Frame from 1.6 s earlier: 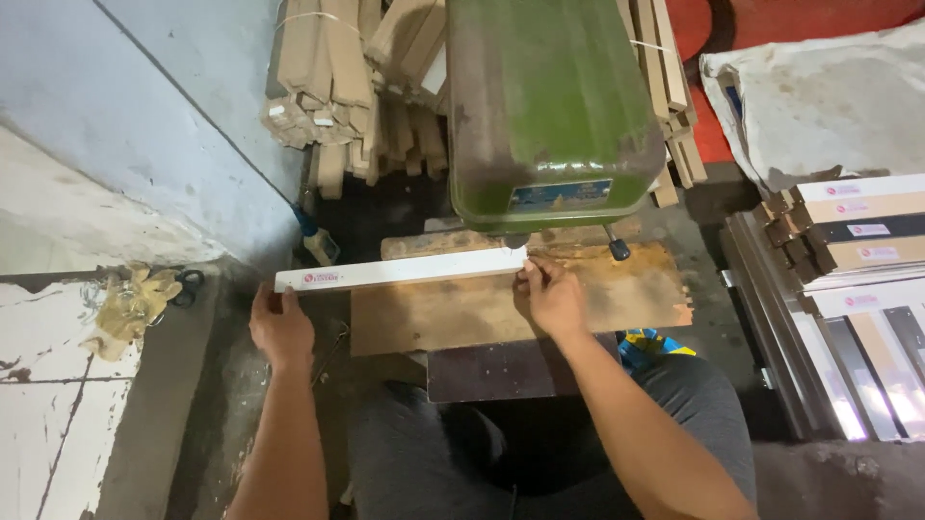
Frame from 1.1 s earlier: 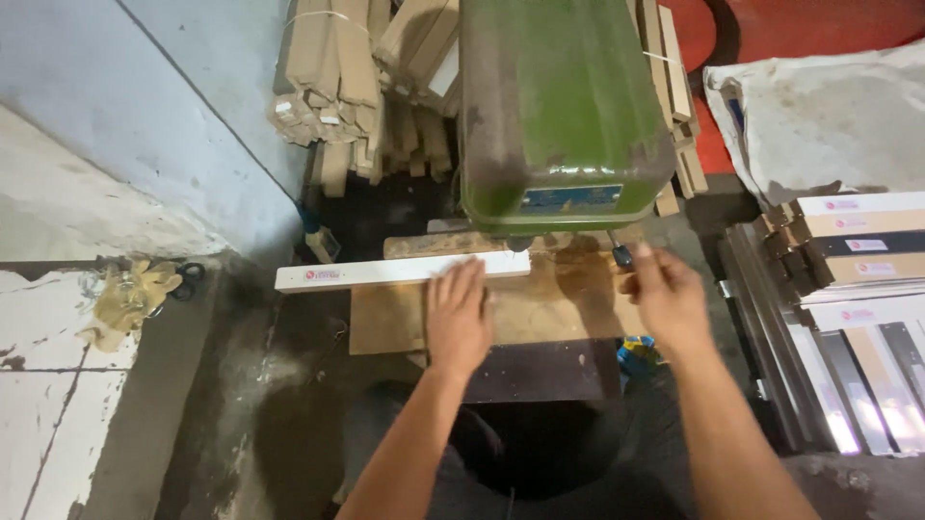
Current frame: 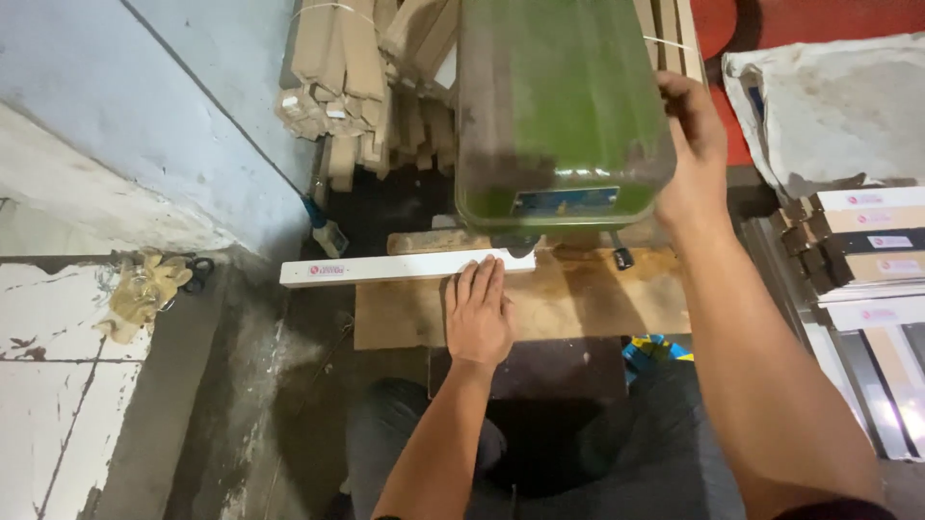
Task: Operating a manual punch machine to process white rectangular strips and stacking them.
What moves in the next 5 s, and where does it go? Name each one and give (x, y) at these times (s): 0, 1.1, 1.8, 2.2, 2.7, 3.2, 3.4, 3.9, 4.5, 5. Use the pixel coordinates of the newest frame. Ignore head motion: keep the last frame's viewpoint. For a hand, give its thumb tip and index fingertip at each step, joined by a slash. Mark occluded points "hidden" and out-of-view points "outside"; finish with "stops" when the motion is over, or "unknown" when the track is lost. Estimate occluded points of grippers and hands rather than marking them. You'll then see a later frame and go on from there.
white strip with pink label: (408, 267) (407, 269) (410, 268) (406, 269) (409, 267) (451, 281) (540, 280) (595, 259) stops
machine feed handle with black knobs: (666, 101) (647, 227) (678, 104) (641, 230) (624, 250) (624, 250) (624, 250) (624, 250) (624, 254) (657, 233)
left hand: (503, 296)/(500, 260) (507, 299)/(505, 260) (509, 297)/(505, 260) (506, 295)/(506, 262) (357, 260)/(334, 249) (350, 290)/(316, 287) (438, 301)/(421, 279) (489, 271)/(484, 249) (486, 272)/(485, 253) (482, 275)/(484, 251)
right hand: (659, 113)/(646, 86) (654, 246)/(644, 227) (662, 118)/(655, 95) (630, 227)/(635, 208) (574, 280)/(567, 276) (580, 279)/(577, 277) (681, 268)/(680, 266) (731, 254)/(732, 253) (643, 251)/(628, 240) (616, 232)/(615, 236)

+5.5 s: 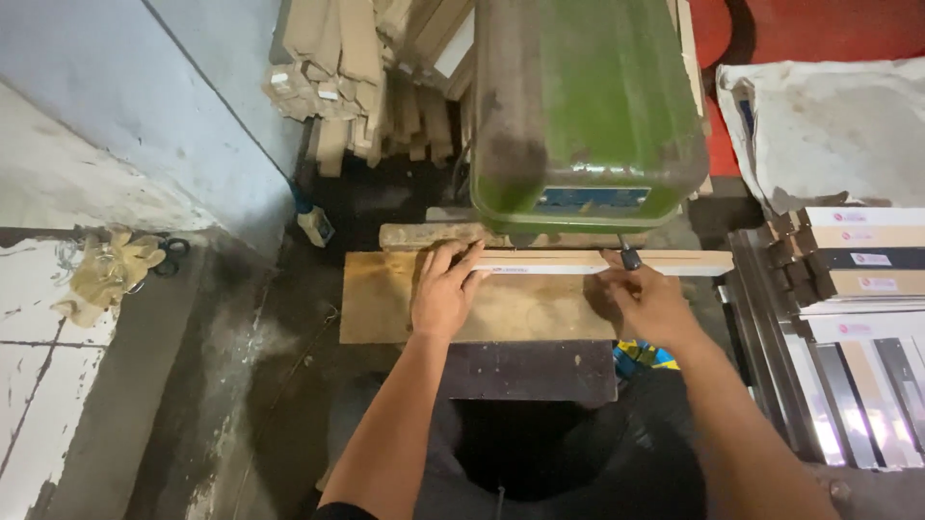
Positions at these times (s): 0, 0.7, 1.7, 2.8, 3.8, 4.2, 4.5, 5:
white strip with pink label: (594, 263) (596, 256) (596, 255) (427, 266) (430, 265) stops
machine feed handle with black knobs: (630, 257) (632, 260) (625, 255) (625, 255) (625, 246) (626, 248) (627, 259) (645, 240)
left hand: (481, 273)/(482, 245) (478, 266)/(483, 247) (479, 264)/(482, 246) (497, 280)/(491, 248) (506, 269)/(498, 248) (502, 272)/(499, 250) (503, 263)/(501, 240) (503, 259)/(499, 241)
right hand: (623, 288)/(611, 266) (654, 250)/(635, 263) (704, 269)/(712, 229) (536, 277)/(553, 253) (601, 246)/(617, 269) (608, 248)/(611, 251) (634, 258)/(623, 260) (610, 222)/(609, 224)

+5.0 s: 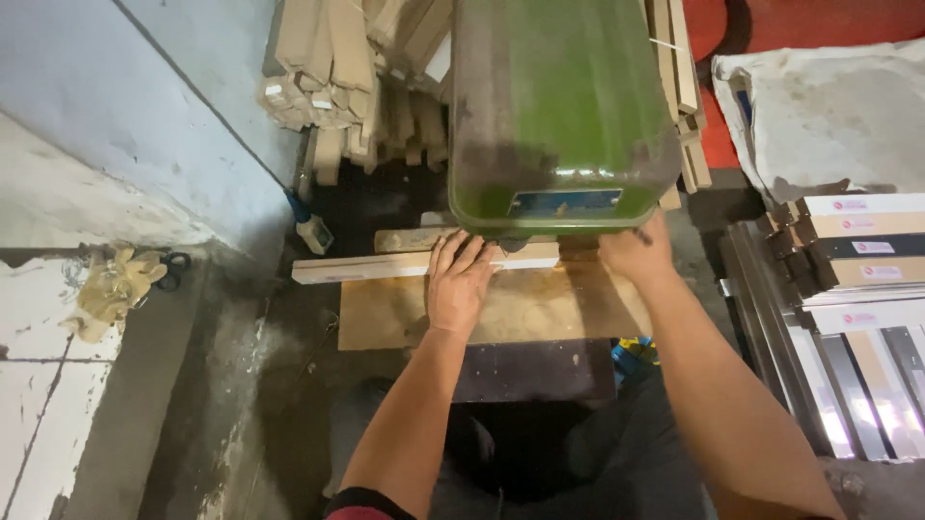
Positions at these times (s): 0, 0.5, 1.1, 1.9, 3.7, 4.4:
white strip with pink label: (425, 264) (425, 268) (420, 295) outside hidden hidden
machine feed handle with black knobs: (640, 237) (623, 261) stops
left hand: (498, 261)/(493, 243) (499, 267)/(494, 247) (447, 304)/(452, 268) unknown
right hand: (604, 220)/(603, 222) (644, 272)/(615, 280) outside/(787, 481) unknown

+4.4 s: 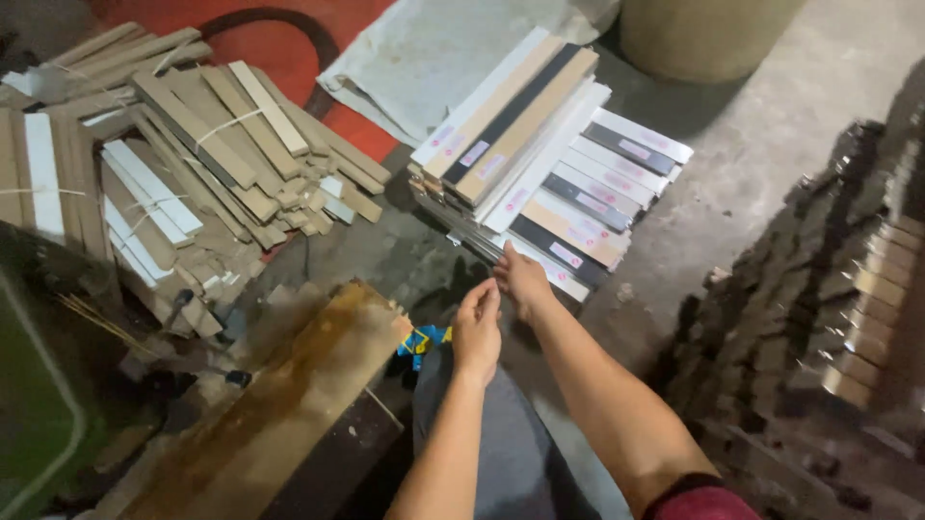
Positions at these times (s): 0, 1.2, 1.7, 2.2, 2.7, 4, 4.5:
white strip with pink label: (546, 157) (510, 219) (399, 365) (282, 387) (259, 390) (253, 394) (261, 389)
left hand: (495, 290)/(491, 282) (446, 346)/(454, 321) outside/(277, 491) outside outside outside (234, 440)/(203, 433)
right hand: (504, 244)/(502, 259) (458, 366)/(453, 342) (444, 289)/(479, 259) (340, 319)/(361, 299) (323, 317)/(335, 305) (333, 312)/(336, 307) (332, 314)/(337, 305)

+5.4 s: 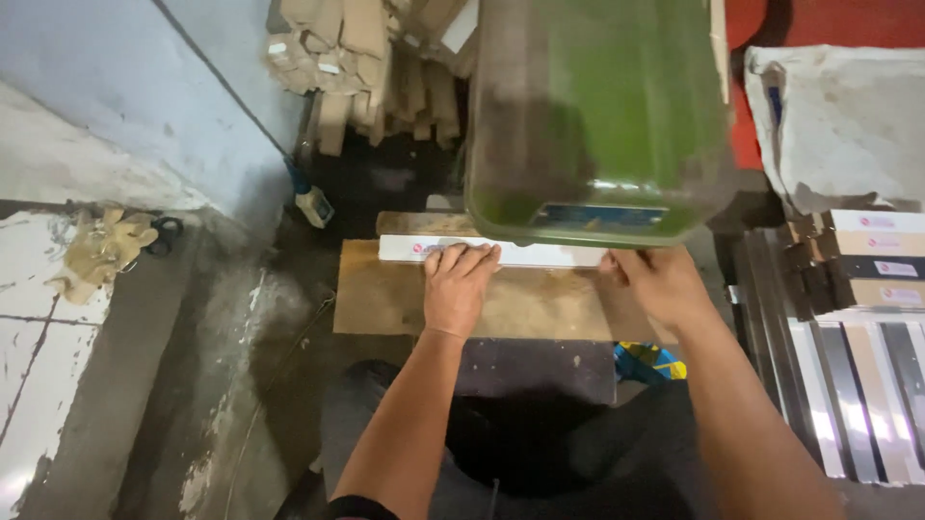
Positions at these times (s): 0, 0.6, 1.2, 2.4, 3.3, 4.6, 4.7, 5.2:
white strip with pink label: (517, 254) (516, 254) (519, 254) (518, 255) (519, 252) (580, 256) stops
machine feed handle with black knobs: (636, 257) (731, 104) (674, 251) (726, 115) (626, 254) stops
left hand: (498, 267)/(497, 252) (495, 266)/(496, 251) (499, 267)/(496, 250) (478, 269)/(498, 253) (427, 253)/(402, 247) (439, 254)/(438, 249) (438, 255)/(432, 244) (495, 281)/(499, 254)
right hand: (616, 245)/(607, 276) (685, 76)/(670, 82) (674, 275)/(670, 252) (695, 117)/(689, 97) (648, 268)/(648, 269) (720, 271)/(714, 269) (722, 272)/(721, 266) (629, 269)/(627, 274)

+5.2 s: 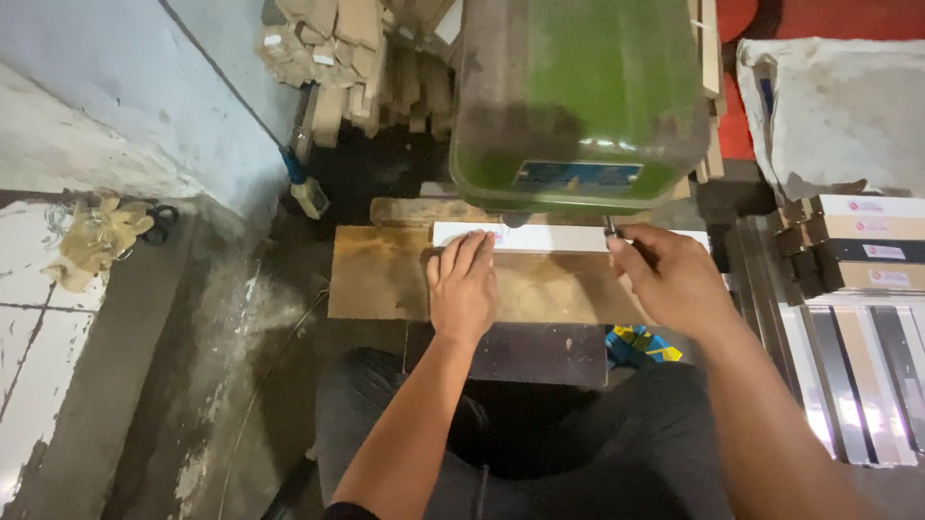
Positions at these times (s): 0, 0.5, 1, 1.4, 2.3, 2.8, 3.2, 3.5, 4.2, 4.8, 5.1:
white strip with pink label: (571, 238) (568, 238) (574, 239) (575, 241) (576, 242) (571, 242) (571, 241) (574, 242) (629, 250) (630, 240) (631, 242)
machine feed handle with black knobs: (613, 235) (650, 199) (711, 139) (659, 218) (678, 201) (713, 79) (618, 233) (622, 241) stops
left hand: (490, 264)/(493, 238) (488, 265)/(494, 233) (490, 272)/(494, 237) (491, 272)/(496, 238) (490, 271)/(498, 239) (493, 271)/(495, 238) (490, 272)/(496, 240) (481, 264)/(479, 236) (482, 257)/(491, 259) (490, 241)/(493, 243) (489, 243)/(493, 249)
right hand: (619, 248)/(618, 254) (617, 133)/(595, 138) (697, 151)/(688, 120) (664, 247)/(657, 217) (679, 217)/(667, 198) (682, 92)/(685, 73) (641, 221)/(629, 222) (713, 244)/(721, 235) (769, 260)/(765, 256) (762, 254)/(765, 246) (766, 252)/(784, 245)

